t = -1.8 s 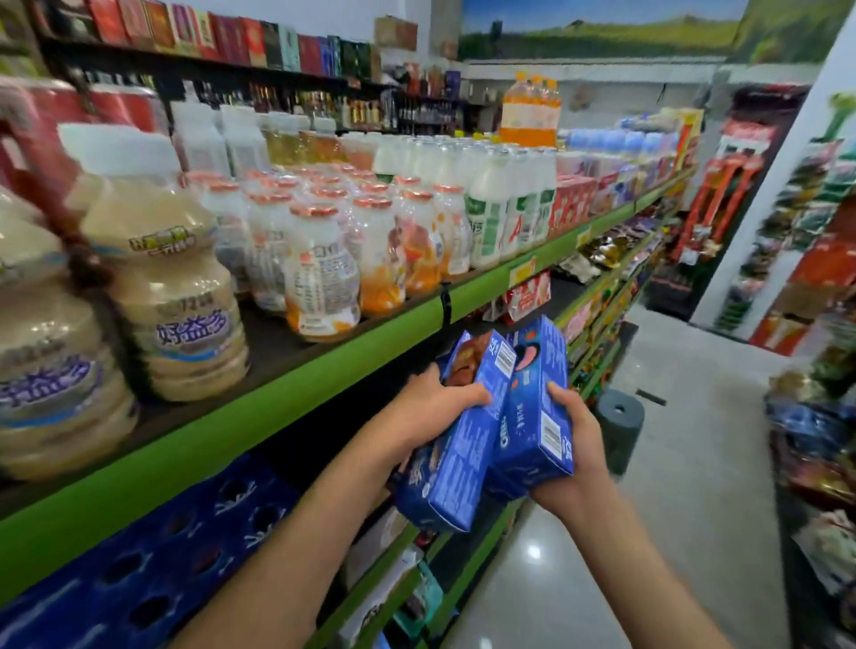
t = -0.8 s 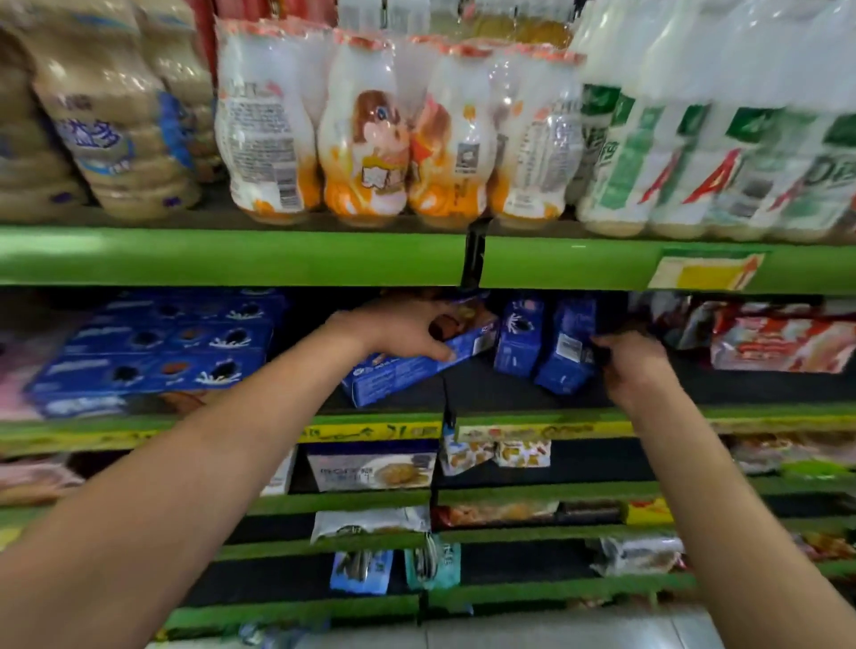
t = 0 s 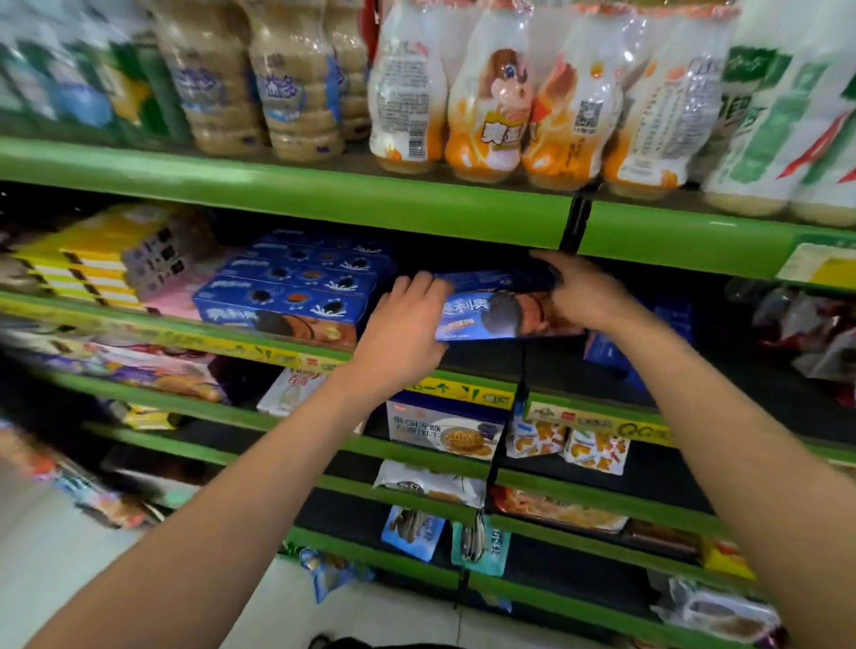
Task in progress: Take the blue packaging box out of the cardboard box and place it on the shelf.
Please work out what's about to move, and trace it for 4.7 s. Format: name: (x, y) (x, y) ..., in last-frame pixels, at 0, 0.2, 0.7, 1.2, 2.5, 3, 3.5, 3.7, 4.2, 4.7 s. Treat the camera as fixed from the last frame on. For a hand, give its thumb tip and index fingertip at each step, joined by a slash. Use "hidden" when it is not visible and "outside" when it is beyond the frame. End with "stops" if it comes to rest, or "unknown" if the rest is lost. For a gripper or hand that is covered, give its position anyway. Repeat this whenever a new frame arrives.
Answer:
blue and brown chocolate Oreo box: (502, 316) (492, 334) (479, 344) (436, 333) (269, 280) (274, 281) (269, 284) (257, 272) (254, 272) (245, 266)
left hand: (439, 343)/(443, 289) (418, 363)/(431, 308) (428, 368)/(428, 316) (363, 325)/(356, 290) (193, 267)/(201, 240) (192, 267)/(201, 241) (185, 283)/(193, 244) (172, 296)/(162, 242) (169, 296)/(156, 241) (162, 295)/(147, 238)
right hand: (550, 290)/(527, 257) (551, 293)/(532, 267) (532, 278)/(523, 273) (504, 341)/(498, 304) (322, 290)/(347, 256) (333, 295)/(349, 256) (331, 308)/(346, 260) (331, 320)/(343, 261) (330, 317)/(341, 260) (328, 312)/(328, 248)

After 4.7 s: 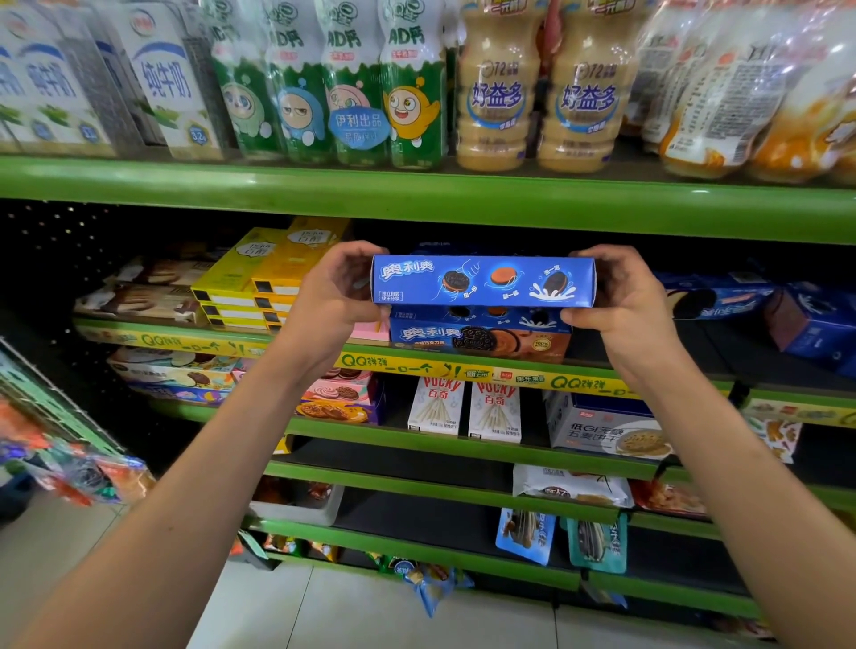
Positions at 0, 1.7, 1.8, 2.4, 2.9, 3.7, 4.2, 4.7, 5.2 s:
blue and brown chocolate Oreo box: (483, 282) (493, 281) (495, 267) (489, 221) (485, 245) (483, 246) stops
blue and peach Oreo box: (709, 297) (709, 297) (709, 297) (709, 297) (709, 297) (709, 297) (709, 297) (705, 298) (718, 318)
left hand: (390, 317)/(383, 261) (400, 284)/(403, 251) (407, 267)/(408, 244) (418, 221)/(416, 219) unknown
right hand: (560, 323)/(579, 259) (567, 304)/(581, 248) (565, 289)/(583, 238) (539, 220)/(541, 212) (551, 239)/(544, 237) (554, 260)/(548, 244) (615, 294)/(600, 275) (784, 337)/(774, 306) (851, 355)/(850, 293)

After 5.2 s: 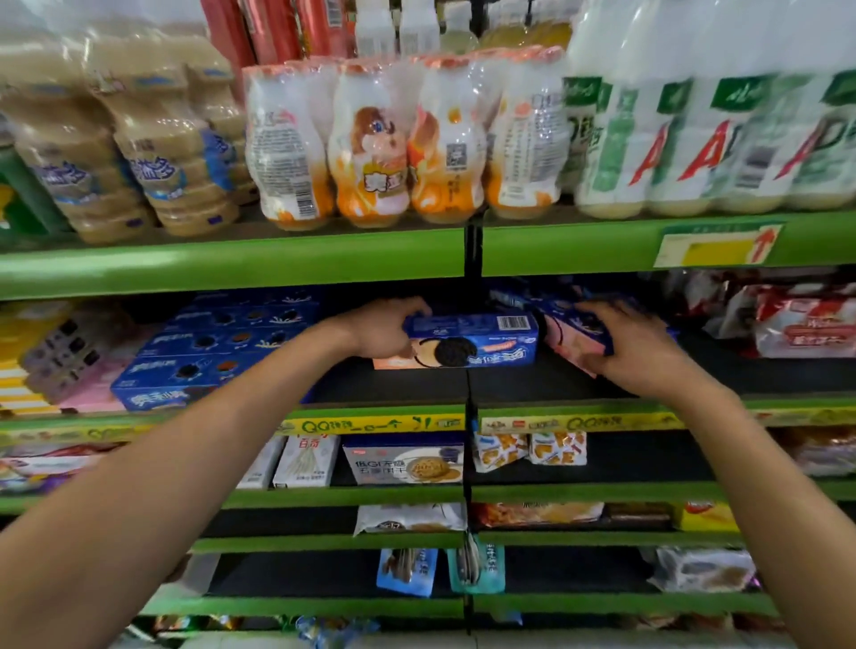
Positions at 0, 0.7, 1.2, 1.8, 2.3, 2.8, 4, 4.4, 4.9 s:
blue and peach Oreo box: (455, 341) (442, 326) (462, 303) (447, 304) stops
blue and pink strawberry Oreo box: (559, 328) (583, 318) (541, 357) (466, 351) (458, 362) (458, 362) (454, 363) (451, 370) (452, 362)
left hand: (410, 353)/(427, 315) (423, 333)/(409, 298) (442, 288)/(445, 288) (387, 353)/(385, 316) (391, 392)/(377, 335) (392, 396)/(379, 337) (390, 393)/(379, 334) (380, 395)/(371, 336) (377, 400)/(376, 349)
right hand: (580, 360)/(577, 301) (612, 344)/(624, 302) (581, 379)/(583, 334) (510, 348)/(515, 317) (504, 351)/(500, 328) (504, 351)/(500, 329) (509, 379)/(499, 325) (511, 395)/(502, 339) (510, 390)/(507, 336)

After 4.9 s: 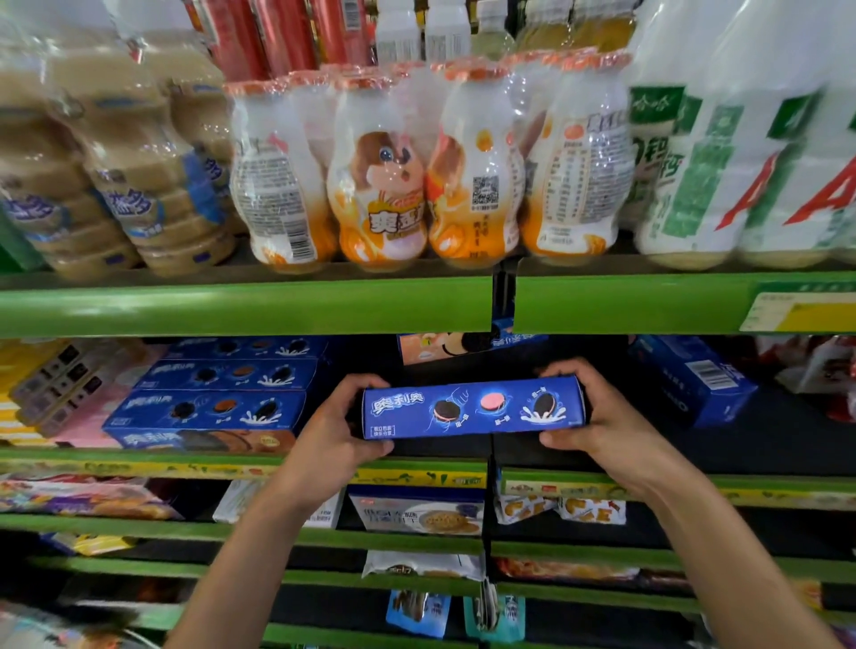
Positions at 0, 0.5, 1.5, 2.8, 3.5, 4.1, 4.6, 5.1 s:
blue and peach Oreo box: (468, 347) (468, 347) (468, 347) (468, 347) (468, 347) (471, 338) (474, 340) (378, 423)
blue and pink strawberry Oreo box: (473, 407) (471, 413) (472, 415) (467, 417) (374, 451) (405, 473) stops
left hand: (387, 450)/(388, 394) (391, 448)/(388, 391) (393, 449)/(389, 393) (387, 414)/(386, 363) (416, 454)/(419, 402) (440, 342)/(421, 317) (414, 361)/(405, 316) (317, 479)/(304, 414)
right hand: (541, 445)/(539, 382) (543, 450)/(541, 389) (543, 449)/(540, 388) (541, 438)/(540, 371) (473, 451)/(478, 361) (538, 437)/(511, 378) (550, 410)/(526, 376) (399, 499)/(377, 499)

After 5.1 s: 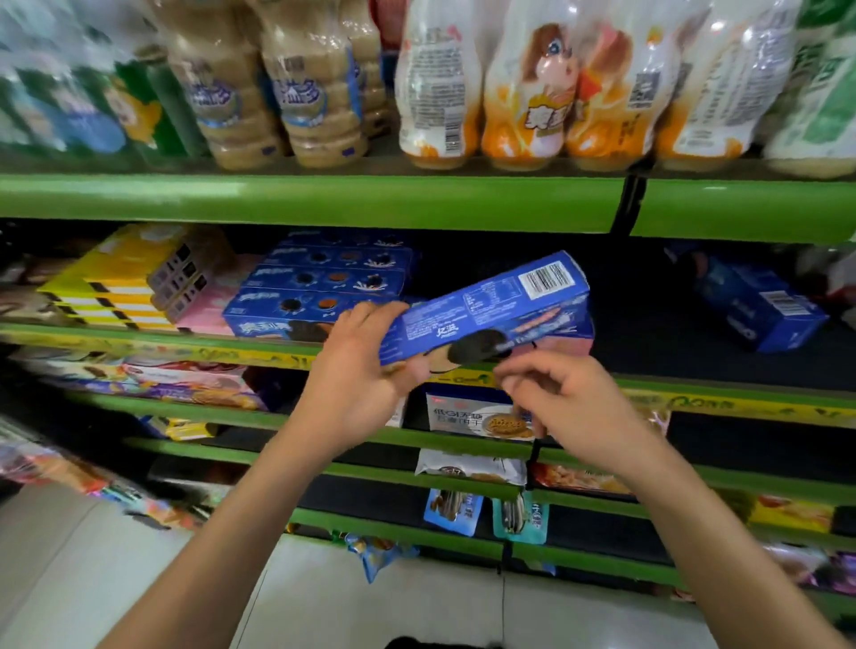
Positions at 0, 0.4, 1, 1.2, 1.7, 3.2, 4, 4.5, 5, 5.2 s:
blue and peach Oreo box: (481, 318) (363, 338) (364, 339) (400, 332) (419, 326) (407, 334) (396, 342) (399, 345) (387, 348) (387, 348)
left hand: (427, 361)/(411, 310) (358, 427)/(371, 391) (267, 359)/(279, 333) (301, 349)/(321, 326) (308, 331)/(330, 315) (293, 343)/(310, 326) (284, 349)/(304, 335) (286, 352)/(307, 331) (300, 391)/(282, 324) (295, 389)/(283, 324)
right hand: (502, 379)/(489, 375) (338, 439)/(369, 375) (436, 332)/(448, 291) (489, 331)/(498, 283) (516, 320)/(516, 291) (507, 333)/(502, 310) (493, 343)/(489, 313) (491, 353)/(493, 311) (477, 394)/(479, 319) (479, 392)/(480, 317)

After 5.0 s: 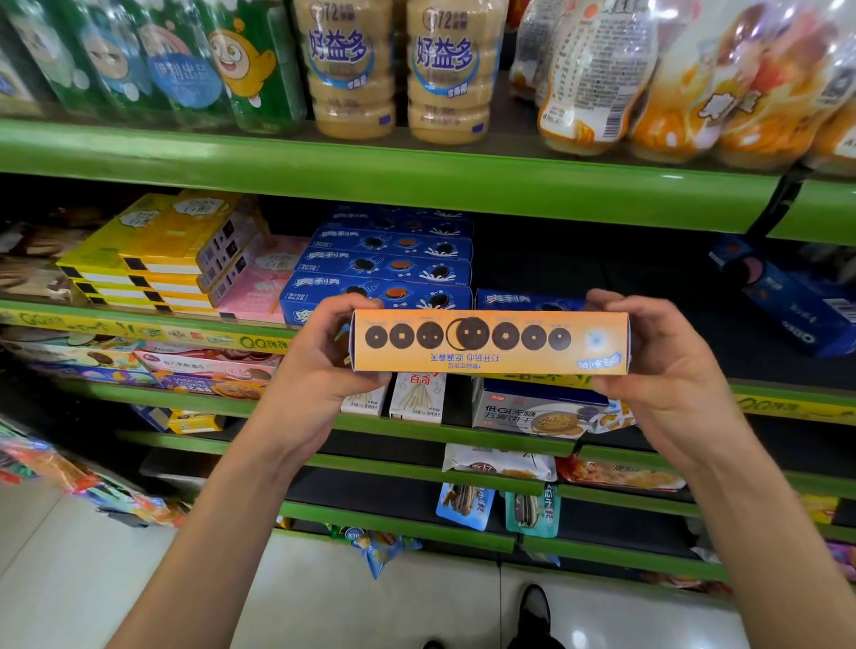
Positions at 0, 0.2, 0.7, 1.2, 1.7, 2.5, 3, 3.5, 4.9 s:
blue and peach Oreo box: (490, 343) (490, 342) (546, 272) (583, 257) (574, 265) (587, 294) (588, 295) (590, 294) (661, 304)
blue and pink strawberry Oreo box: (792, 298) (792, 298) (792, 298) (792, 298) (792, 298) (792, 298) (792, 298) (792, 298) (766, 330)
left hand: (395, 386)/(382, 313) (391, 383)/(382, 313) (450, 289)/(449, 243) (511, 256)/(497, 233) (503, 266)/(498, 225) (488, 320)/(509, 242) (489, 321)/(503, 240) (482, 315)/(474, 231) (780, 359)/(743, 305)
right hand: (592, 393)/(609, 316) (594, 391)/(608, 314) (640, 293)/(658, 241) (660, 276)/(671, 237) (644, 280)/(653, 240) (659, 342)/(663, 285) (659, 347)/(669, 291) (661, 347)/(673, 287) outside

